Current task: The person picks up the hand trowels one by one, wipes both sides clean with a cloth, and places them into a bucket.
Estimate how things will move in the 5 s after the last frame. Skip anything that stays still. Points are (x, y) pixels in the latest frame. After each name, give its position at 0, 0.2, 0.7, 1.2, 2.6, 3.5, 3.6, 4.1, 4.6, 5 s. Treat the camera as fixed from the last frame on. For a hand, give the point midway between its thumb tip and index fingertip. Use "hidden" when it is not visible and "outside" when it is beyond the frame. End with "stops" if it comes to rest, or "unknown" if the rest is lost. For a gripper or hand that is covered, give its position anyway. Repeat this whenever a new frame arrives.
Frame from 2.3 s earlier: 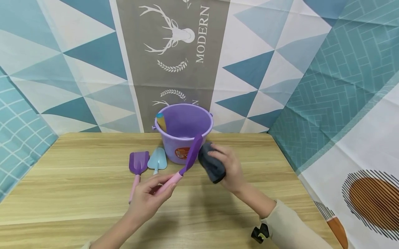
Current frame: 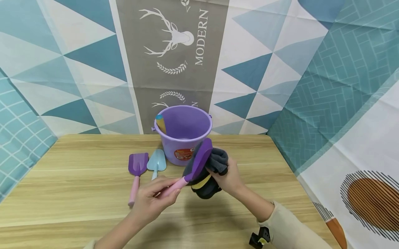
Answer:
purple trowel with pink handle: (190, 176) (191, 176) (188, 174) (189, 177) (172, 155) (168, 151) (167, 151) (168, 146) (166, 138) (166, 135)
dark gray and yellow cloth: (209, 172) (207, 177) (216, 161) (210, 170) (208, 176) stops
left hand: (175, 188) (175, 188) (172, 188) (173, 189) (158, 170) (151, 166) (150, 165) (148, 160) (145, 148) (147, 141)
right hand: (204, 159) (199, 167) (210, 150) (202, 158) (196, 174) (197, 176) stops

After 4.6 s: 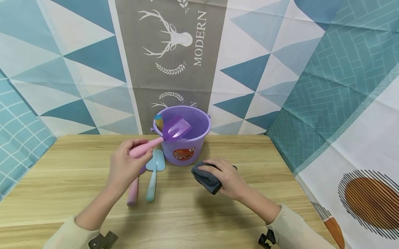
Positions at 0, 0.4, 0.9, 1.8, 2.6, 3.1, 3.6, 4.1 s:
purple trowel with pink handle: (165, 138) (165, 135) (165, 131) (160, 130) (163, 129) (164, 131) (166, 132) (166, 133)
left hand: (144, 147) (146, 141) (147, 135) (148, 123) (154, 118) (157, 118) stops

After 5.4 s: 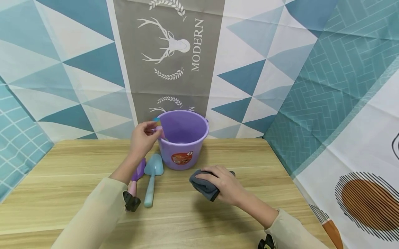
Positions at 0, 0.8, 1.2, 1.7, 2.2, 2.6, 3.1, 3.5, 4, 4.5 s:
purple trowel with pink handle: (135, 181) (135, 181) (135, 181) (135, 181) (135, 181) (133, 182) (133, 181) (132, 181) (130, 181) (127, 181)
left hand: (153, 127) (135, 145) (128, 160) (125, 176) (127, 184) (128, 188) (128, 191) (125, 188) (123, 186) (118, 186)

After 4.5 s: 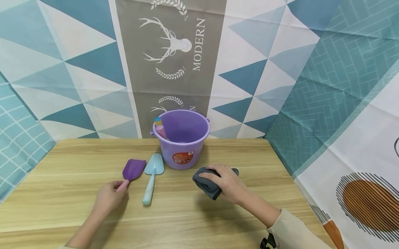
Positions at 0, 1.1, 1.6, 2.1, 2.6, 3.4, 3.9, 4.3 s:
purple trowel with pink handle: (128, 180) (130, 179) (136, 181) (143, 183) (152, 185) (165, 190) (169, 190) (173, 191)
dark gray and yellow cloth: (209, 182) (210, 181) (210, 182) (210, 183) (209, 182) (208, 181) (204, 180) (199, 181)
left hand: (119, 185) (120, 186) (124, 190) (130, 194) (138, 195) (148, 199) (152, 198) (158, 198)
right hand: (198, 182) (199, 181) (199, 182) (199, 183) (198, 182) (197, 181) (193, 182) (186, 186)

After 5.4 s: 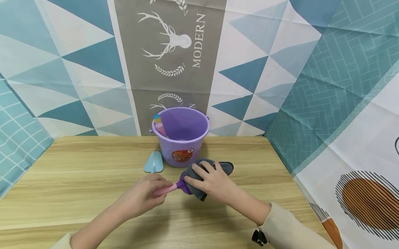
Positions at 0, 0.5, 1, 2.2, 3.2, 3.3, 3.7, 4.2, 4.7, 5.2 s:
purple trowel with pink handle: (179, 185) (178, 185) (181, 182) (182, 183) (180, 180) (180, 179) (175, 179) (176, 176) stops
dark gray and yellow cloth: (203, 178) (211, 177) (203, 176) (207, 175) (205, 179) (206, 179) (214, 172) (205, 179) (210, 179) (213, 177)
left hand: (164, 193) (164, 193) (167, 190) (168, 191) (167, 188) (167, 188) (162, 188) (163, 186) stops
right hand: (189, 182) (197, 177) (187, 176) (192, 173) (189, 177) (191, 177) (199, 169) (190, 176) (196, 177) (198, 174)

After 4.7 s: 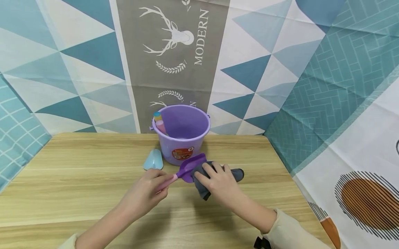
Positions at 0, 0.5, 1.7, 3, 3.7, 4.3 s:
purple trowel with pink handle: (179, 175) (176, 174) (176, 175) (172, 176) (187, 170) (185, 168)
dark gray and yellow cloth: (212, 178) (215, 176) (209, 181) (220, 172) (212, 165) (209, 171)
left hand: (166, 184) (164, 183) (164, 184) (157, 187) (176, 183) (173, 181)
right hand: (197, 176) (200, 173) (193, 177) (211, 164) (207, 156) (206, 164)

